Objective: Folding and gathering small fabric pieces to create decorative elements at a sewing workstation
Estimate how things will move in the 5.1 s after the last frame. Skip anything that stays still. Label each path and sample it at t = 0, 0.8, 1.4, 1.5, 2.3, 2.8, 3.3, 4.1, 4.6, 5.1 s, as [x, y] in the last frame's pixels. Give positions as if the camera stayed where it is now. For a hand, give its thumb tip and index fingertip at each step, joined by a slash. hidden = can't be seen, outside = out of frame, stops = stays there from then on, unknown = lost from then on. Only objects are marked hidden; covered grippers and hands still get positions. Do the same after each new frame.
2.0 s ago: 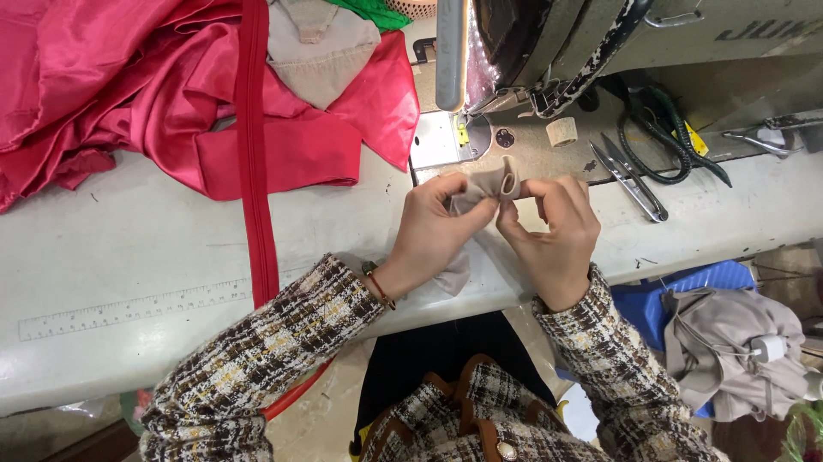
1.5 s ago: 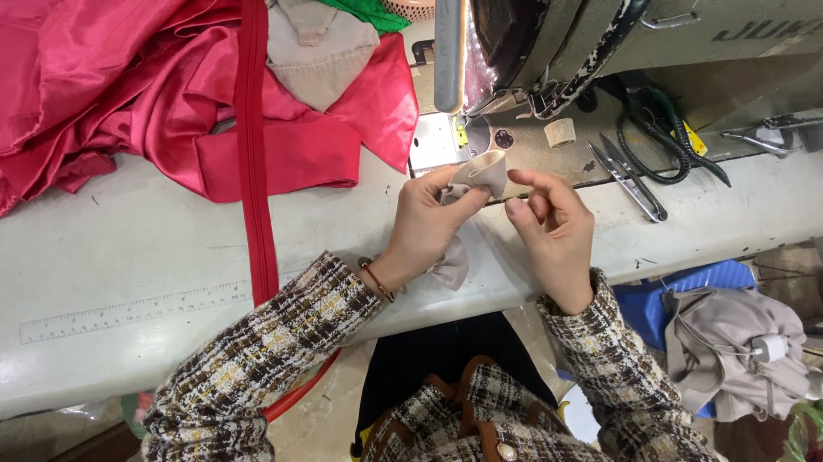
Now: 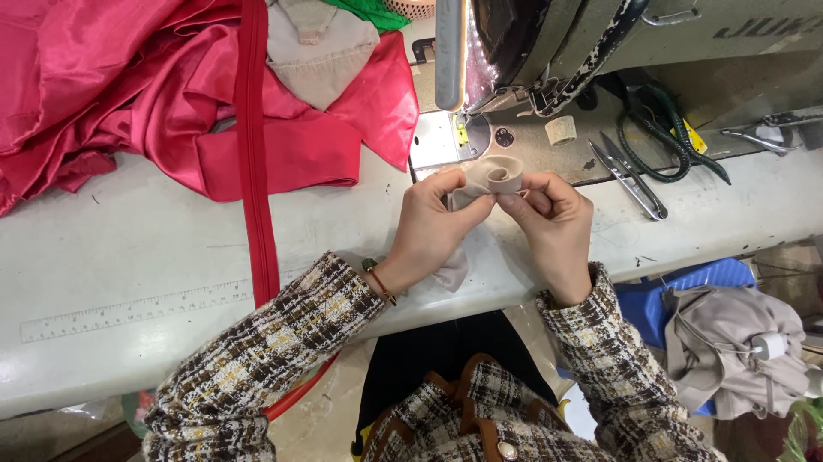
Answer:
beige gathered fabric strip: [489, 178] [494, 192] [502, 200] [502, 200] [505, 204] [485, 183] [455, 207] stops
sewing needle with thread: hidden hidden hidden hidden hidden hidden [505, 200] [493, 176] [482, 178] [479, 177]
left hand: [489, 198]/[474, 206] [497, 200]/[486, 199] [494, 207]/[495, 202] [495, 206]/[495, 201] [493, 203]/[501, 191] [491, 197]/[491, 193] [476, 165]/[473, 181] [473, 170]/[467, 181] [468, 160]/[464, 172] [468, 166]/[466, 175]
right hand: [498, 196]/[511, 189] [499, 199]/[514, 200] [505, 204]/[522, 213] [506, 204]/[521, 212] [506, 203]/[518, 215] [513, 199]/[525, 185] [532, 185]/[526, 181] [510, 169]/[507, 170] [493, 185]/[493, 179] [489, 186]/[492, 179]

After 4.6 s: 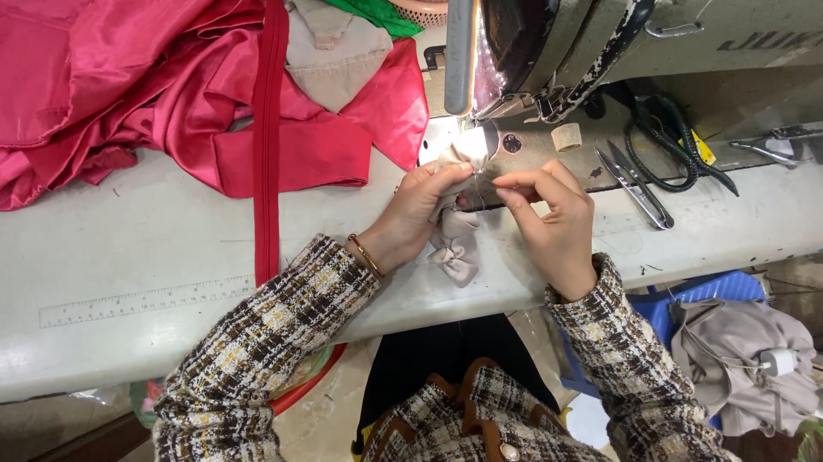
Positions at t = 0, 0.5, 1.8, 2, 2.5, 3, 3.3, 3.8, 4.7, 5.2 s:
sewing needle with thread: [487, 181] [485, 180] [487, 186] [490, 190] [491, 191] [492, 194] [494, 193] [509, 196] [591, 205] hidden
left hand: [475, 164]/[471, 175] [474, 169]/[473, 179] [482, 178]/[480, 188] [483, 188]/[484, 196] [482, 187]/[485, 194] [484, 195]/[485, 202] [485, 199]/[484, 205] [489, 196]/[487, 202] [489, 191]/[480, 202] [470, 179]/[456, 192]
right hand: [498, 187]/[499, 182] [495, 188]/[497, 182] [497, 191]/[496, 186] [498, 191]/[499, 187] [500, 193]/[503, 188] [502, 194]/[504, 189] [503, 195]/[506, 190] [516, 196]/[529, 189] [607, 194]/[608, 195] unknown

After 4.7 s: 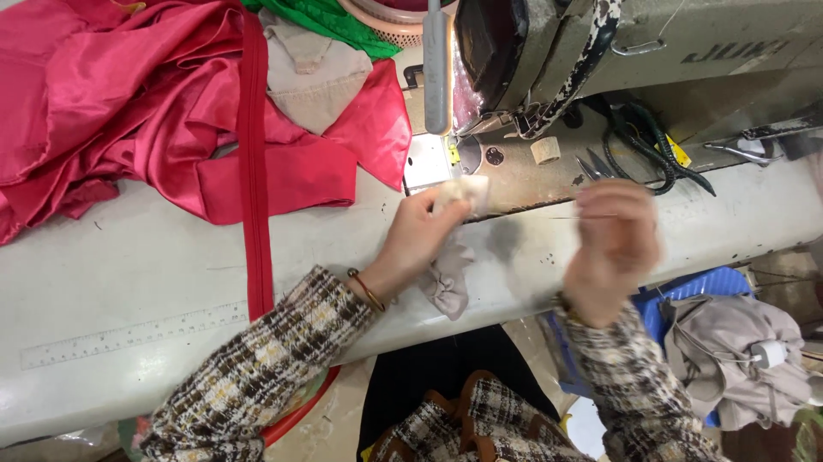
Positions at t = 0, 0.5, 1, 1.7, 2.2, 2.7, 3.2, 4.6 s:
beige gathered fabric strip: [455, 234] [437, 224] [438, 228] [440, 235] [443, 232] [443, 233] [448, 237] [458, 229]
sewing needle with thread: [572, 216] hidden hidden [477, 201] [474, 201] [471, 210] [490, 204] [490, 223]
left hand: [474, 205]/[465, 217] [454, 195]/[442, 208] [457, 198]/[453, 208] [461, 198]/[462, 210] [465, 199]/[463, 212] [468, 205]/[461, 219] [472, 211]/[463, 223] [485, 217]/[482, 230]

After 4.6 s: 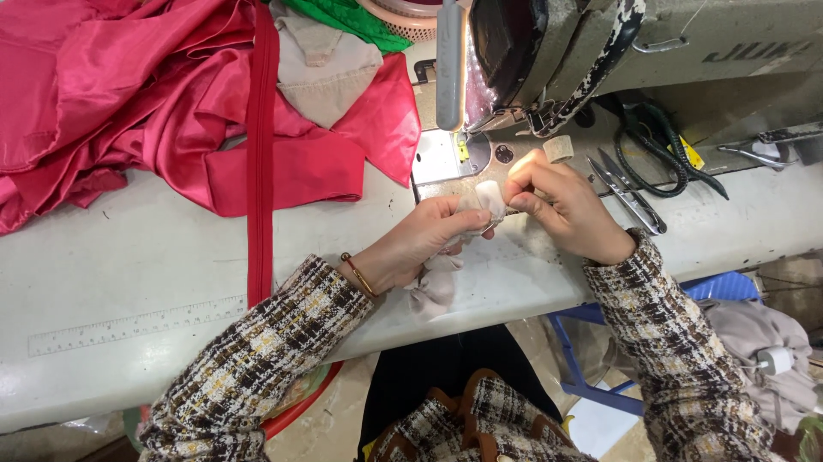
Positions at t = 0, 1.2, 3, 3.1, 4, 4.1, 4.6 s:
beige gathered fabric strip: [465, 225] [459, 226] [446, 227] [446, 227] [452, 219] stops
sewing needle with thread: [498, 219] [476, 213] hidden hidden hidden hidden [494, 199]
left hand: [493, 213]/[490, 226] [483, 207]/[474, 221] [466, 183]/[462, 198] [465, 184]/[462, 201] [466, 185]/[459, 201] [458, 186]/[462, 194] [461, 186]/[464, 194]
right hand: [508, 198]/[510, 204] [481, 221]/[472, 217] unknown

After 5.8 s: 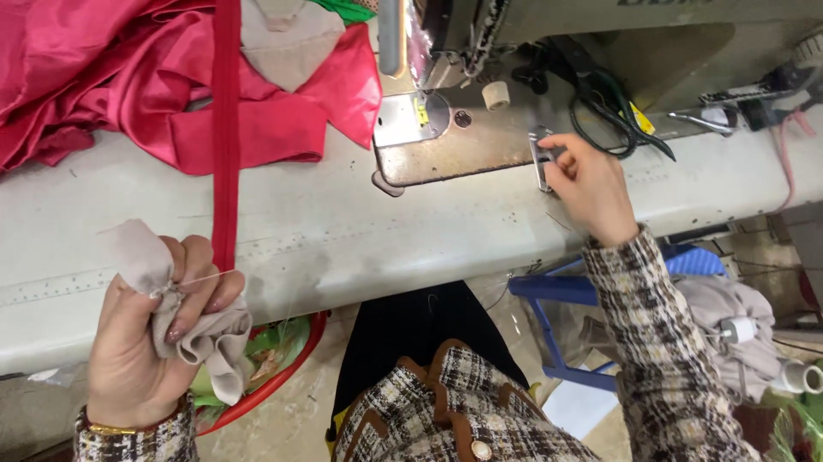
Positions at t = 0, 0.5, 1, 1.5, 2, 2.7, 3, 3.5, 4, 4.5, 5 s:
beige gathered fabric strip: [186, 314] [186, 329] [274, 330] [497, 259] [549, 261] [281, 336] [339, 297] [435, 229] [380, 165] [126, 145] [337, 163]
metal thread snips: [541, 160] [621, 123] [662, 176] [635, 199] [587, 183] [558, 133] [549, 117] stops
left hand: [161, 278]/[171, 294] [163, 296]/[168, 316] [268, 305]/[281, 307] [512, 236]/[514, 230] [537, 260]/[554, 249] [285, 323]/[301, 300] [345, 292]/[358, 281] [446, 202]/[451, 184] [393, 138]/[403, 122] [101, 94]/[103, 91] [342, 135]/[351, 125]
right hand: [551, 169]/[542, 148] [593, 151]/[593, 152] [603, 164]/[597, 172] [569, 188]/[562, 194] [536, 189]/[534, 203] [502, 136]/[516, 104] [475, 261]/[461, 214] [630, 177]/[633, 155] [520, 199]/[511, 211] [774, 187]/[760, 193] [801, 156]/[812, 170]

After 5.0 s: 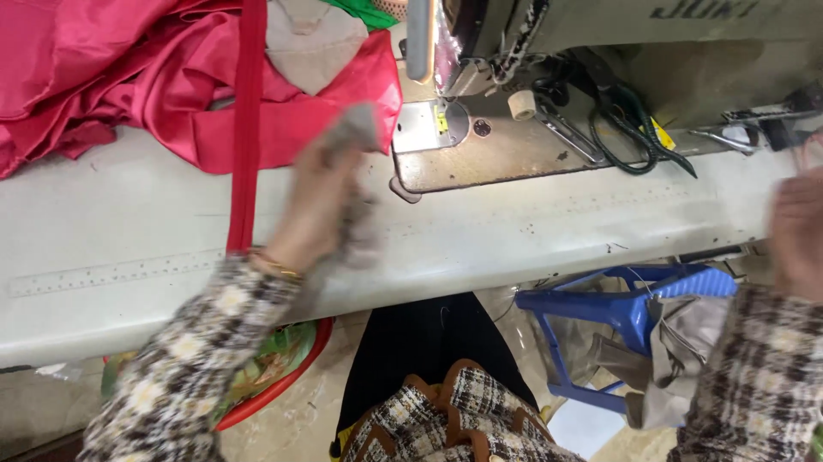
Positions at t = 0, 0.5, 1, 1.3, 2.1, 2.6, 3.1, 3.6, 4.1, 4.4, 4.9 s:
beige gathered fabric strip: [355, 173] [456, 137] [444, 134] [452, 133] [451, 136] [453, 135] [445, 134] [449, 140] [442, 131] [448, 139] [453, 135]
left hand: [362, 146]/[371, 136] [458, 147]/[446, 158] [445, 142]/[430, 162] [447, 144]/[430, 166] [450, 153]/[436, 159] [445, 155]/[446, 156] [450, 150]/[445, 158] [444, 155]/[438, 170] [442, 143]/[437, 152] [443, 150]/[442, 154] [455, 163]/[447, 150]
right hand: outside [471, 141]/[465, 132] [486, 146]/[479, 149] [451, 147]/[454, 145] [466, 141]/[468, 138] [465, 147]/[466, 142] [448, 143]/[453, 142] [463, 154]/[474, 154] [451, 157]/[465, 147] [456, 157]/[463, 141] [459, 141]/[461, 131]

